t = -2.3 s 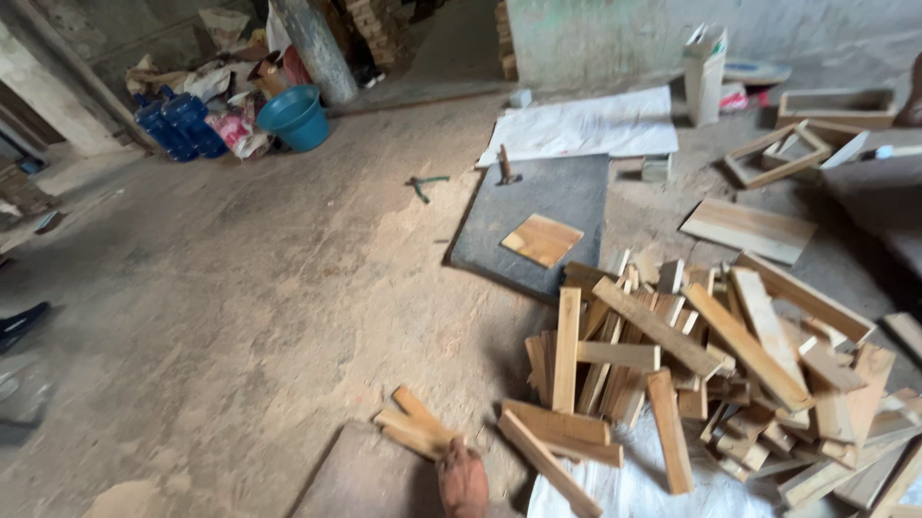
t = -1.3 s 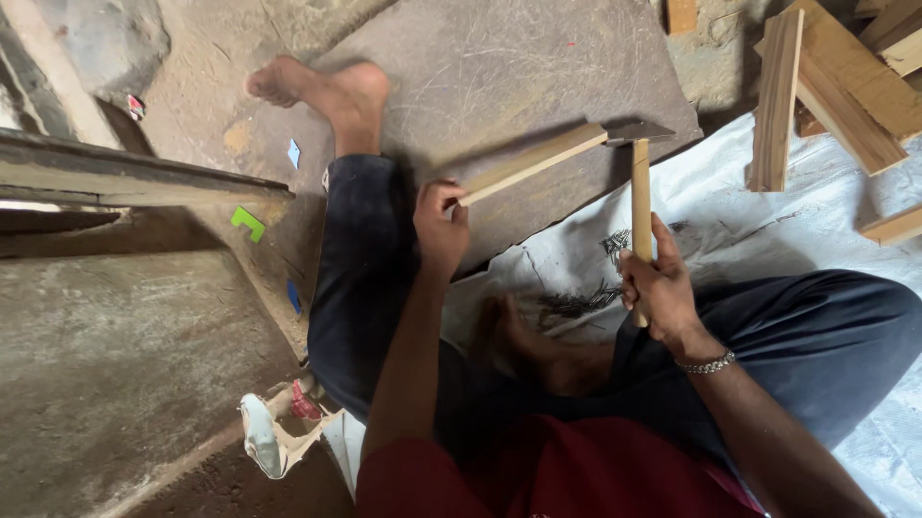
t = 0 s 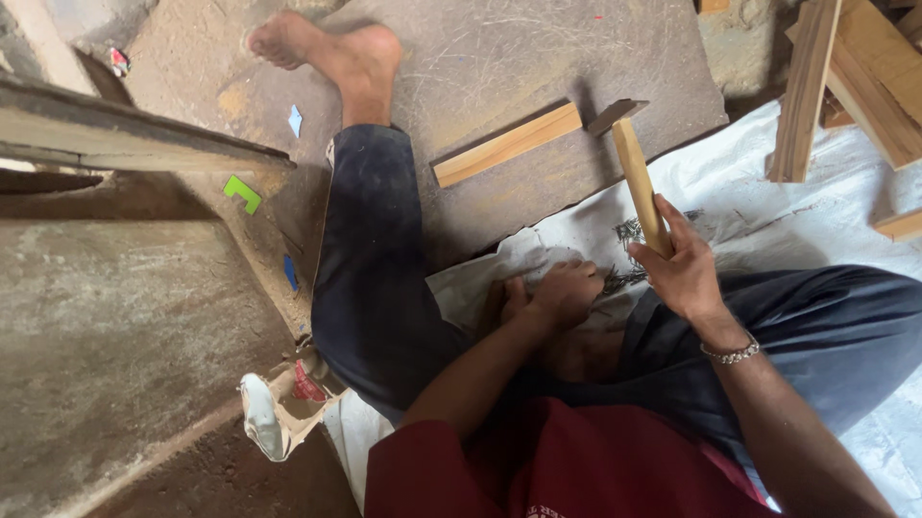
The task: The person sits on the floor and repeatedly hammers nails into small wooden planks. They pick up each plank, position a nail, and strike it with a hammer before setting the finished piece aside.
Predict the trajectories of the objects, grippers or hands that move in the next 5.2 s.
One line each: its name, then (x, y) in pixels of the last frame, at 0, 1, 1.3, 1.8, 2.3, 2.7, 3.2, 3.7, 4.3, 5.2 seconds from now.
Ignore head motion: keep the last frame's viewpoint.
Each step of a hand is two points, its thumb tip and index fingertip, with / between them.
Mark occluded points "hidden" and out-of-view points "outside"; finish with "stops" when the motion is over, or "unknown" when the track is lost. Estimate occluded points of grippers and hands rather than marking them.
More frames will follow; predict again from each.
hammer with wooden handle: (634, 173) (647, 171) (644, 166) (642, 166) (631, 111) (621, 112) (599, 131) (647, 177) (651, 182) (631, 122)
left hand: (592, 295)/(596, 289) (557, 103)/(558, 94) (563, 100)/(566, 89) (562, 103)/(567, 90) (561, 106)/(539, 65) (563, 111)/(536, 61) (549, 116)/(526, 65) (562, 119)/(560, 87) (451, 164)/(416, 161) (610, 284)/(609, 272)
right hand: (630, 245)/(663, 196) (646, 231)/(654, 187) (651, 223)/(651, 184) (648, 208)/(649, 171) (632, 200)/(657, 149) (626, 192)/(642, 138) (612, 208)/(625, 158) (636, 235)/(663, 189) (634, 233)/(664, 186) (625, 204)/(641, 152)

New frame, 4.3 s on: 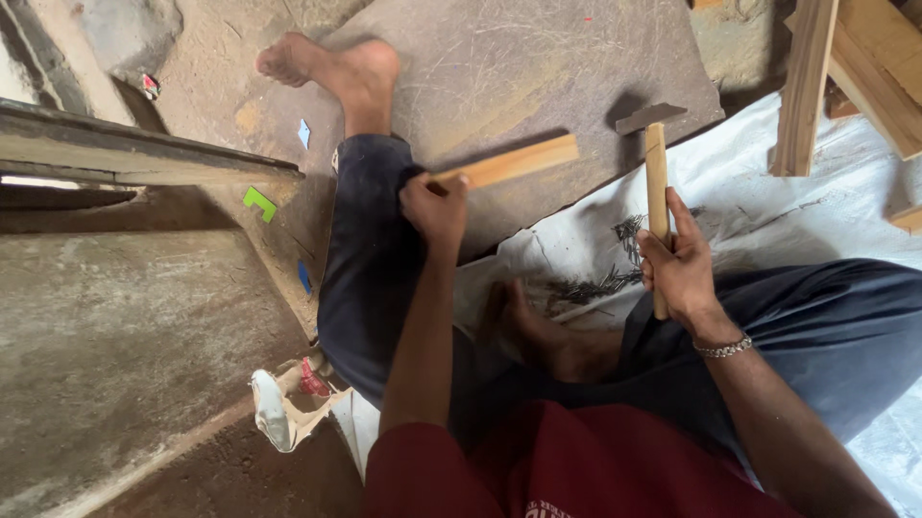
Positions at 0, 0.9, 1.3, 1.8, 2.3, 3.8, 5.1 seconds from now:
hammer with wooden handle: (655, 184) (633, 125) (641, 152) (656, 173) (657, 172) (673, 111) (647, 124)
light brown wooden plank: (504, 164) (512, 142) (512, 142) (512, 142) (512, 142) (512, 142) outside
left hand: (459, 170)/(425, 167) (618, 287)/(618, 275) (629, 270)/(627, 265) (574, 161)/(578, 151) (570, 99)/(571, 90) (560, 112)/(530, 63) outside
right hand: (638, 235)/(670, 188) (628, 207)/(643, 155) (644, 224)/(667, 171) (645, 229)/(672, 181) (645, 227)/(674, 181) (637, 186)/(667, 145) (641, 227)/(641, 195)

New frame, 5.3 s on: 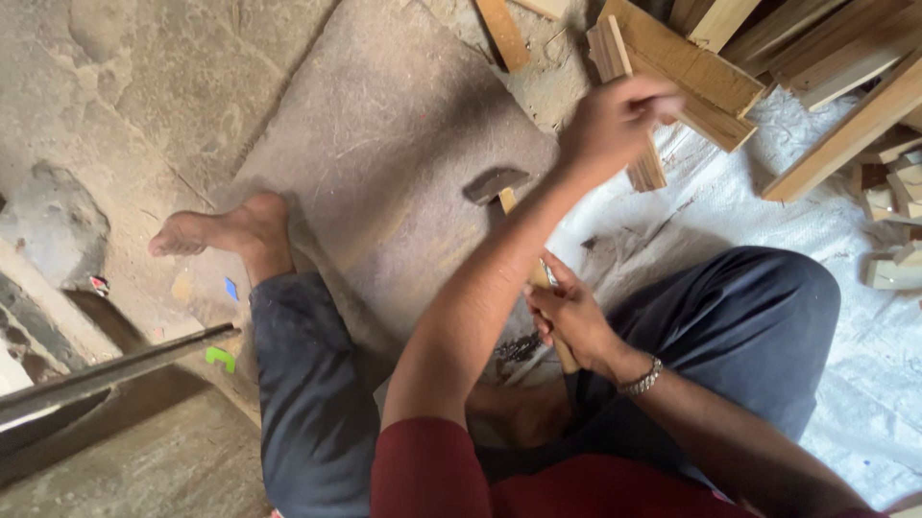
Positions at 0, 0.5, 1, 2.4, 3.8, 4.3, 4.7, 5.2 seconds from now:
hammer with wooden handle: (516, 219) (539, 286) (509, 241) (514, 273) (518, 270) (517, 266) stops
pale wooden plank: (545, 6) outside (436, 38) (395, 263) stops
left hand: (665, 100)/(663, 88) (552, 27)/outside (441, 74)/(403, 38) (462, 305)/(453, 295) (466, 300)/(463, 281) (427, 226)/(425, 220) (430, 218)/(429, 209) (434, 220)/(432, 209)
right hand: (528, 296)/(530, 255) (518, 286)/(527, 244) (516, 287)/(525, 244) (517, 326)/(531, 272) stops

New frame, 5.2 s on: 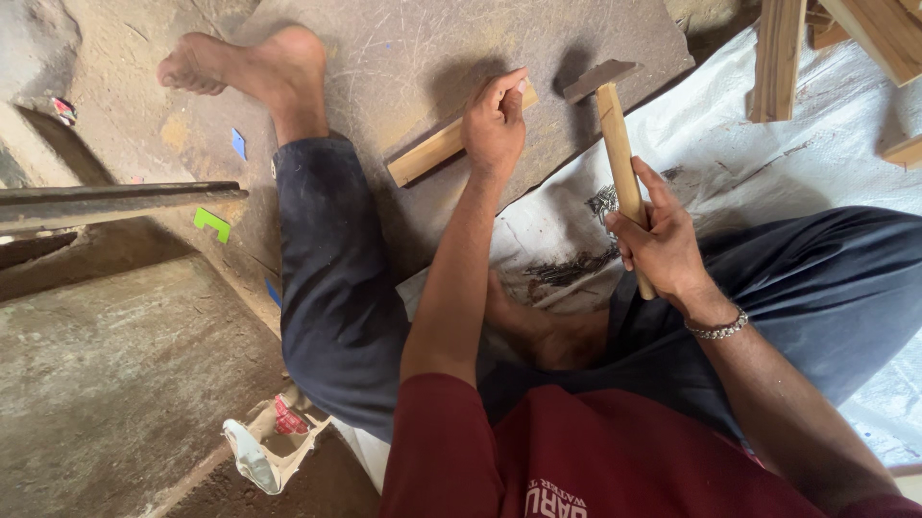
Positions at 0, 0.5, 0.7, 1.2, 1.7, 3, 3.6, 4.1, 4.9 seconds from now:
hammer with wooden handle: (618, 151) (626, 151) (629, 148) (625, 154) (622, 155) (623, 150) (607, 139) (568, 112) (632, 136)
left hand: (519, 90)/(522, 74) (594, 21)/outside (608, 163)/(606, 153) (590, 270)/(588, 266) (554, 204)/(554, 199) (521, 85)/(527, 66) (526, 89)/(521, 59) (527, 93)/(481, 43) (517, 104)/(475, 49)
right hand: (608, 221)/(637, 160) (614, 219)/(642, 160) (617, 218)/(644, 160) (612, 222)/(639, 162) (611, 220)/(639, 160) (609, 217)/(641, 158) (601, 210)/(623, 147) (588, 194)/(593, 132) (596, 200)/(615, 170)

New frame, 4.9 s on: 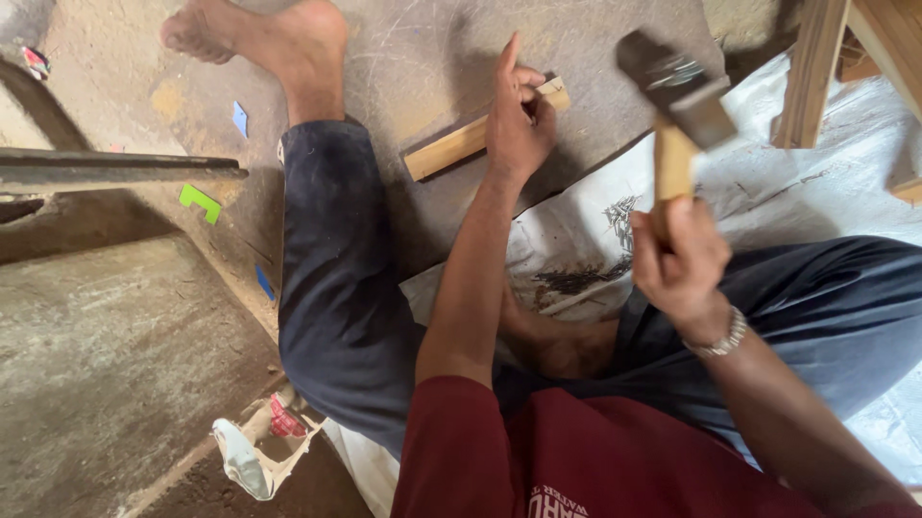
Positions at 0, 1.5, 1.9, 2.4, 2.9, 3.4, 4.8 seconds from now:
hammer with wooden handle: (673, 144) (677, 153) (647, 146) (617, 136) (642, 143) (644, 142) (592, 107)
pale wooden plank: (484, 132) (527, 111) (475, 117) stops
left hand: (542, 102)/(507, 43) (529, 143)/(511, 108) (580, 267)/(578, 257) (579, 257)/(582, 251) (556, 161)/(556, 142) (548, 69)/(552, 52) (548, 78)/(513, 23)
right hand: (626, 206)/(656, 177) (652, 233)/(686, 173) (629, 225)/(663, 172) (613, 217)/(637, 157) (622, 221)/(660, 157) (624, 221)/(661, 159) (603, 193)/(617, 126)

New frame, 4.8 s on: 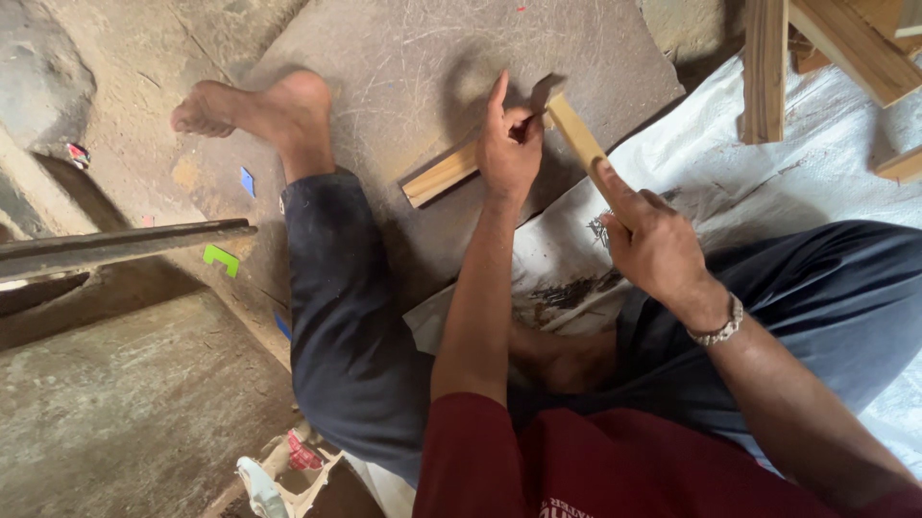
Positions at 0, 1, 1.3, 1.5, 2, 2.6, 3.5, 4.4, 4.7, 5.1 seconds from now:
hammer with wooden handle: (579, 138) (683, 132) (597, 136) (630, 155) (649, 170) (652, 171) (654, 169) (642, 160) (657, 156) (657, 180)
pale wooden plank: (475, 157) (475, 157) (475, 157) (475, 157) (573, 40) outside stops
orange-brown wooden plank: outside outside outside outside outside outside outside outside (584, 53) (508, 137)
left hand: (541, 111)/(500, 68) (527, 122)/(482, 74) (526, 126)/(481, 79) (523, 130)/(492, 82) (585, 78)/(576, 47) (194, 97)/(190, 93) (535, 65)/(517, 47) outside (485, 88)/(514, 120) (484, 189)/(448, 177)
right hand: (602, 216)/(605, 154) (636, 223)/(671, 191) (616, 226)/(625, 168) (628, 233)/(657, 171) (637, 227)/(658, 170) (637, 225)/(657, 169) (637, 223)/(658, 167) (639, 218)/(650, 164) (647, 223)/(666, 165) (645, 232)/(666, 171)

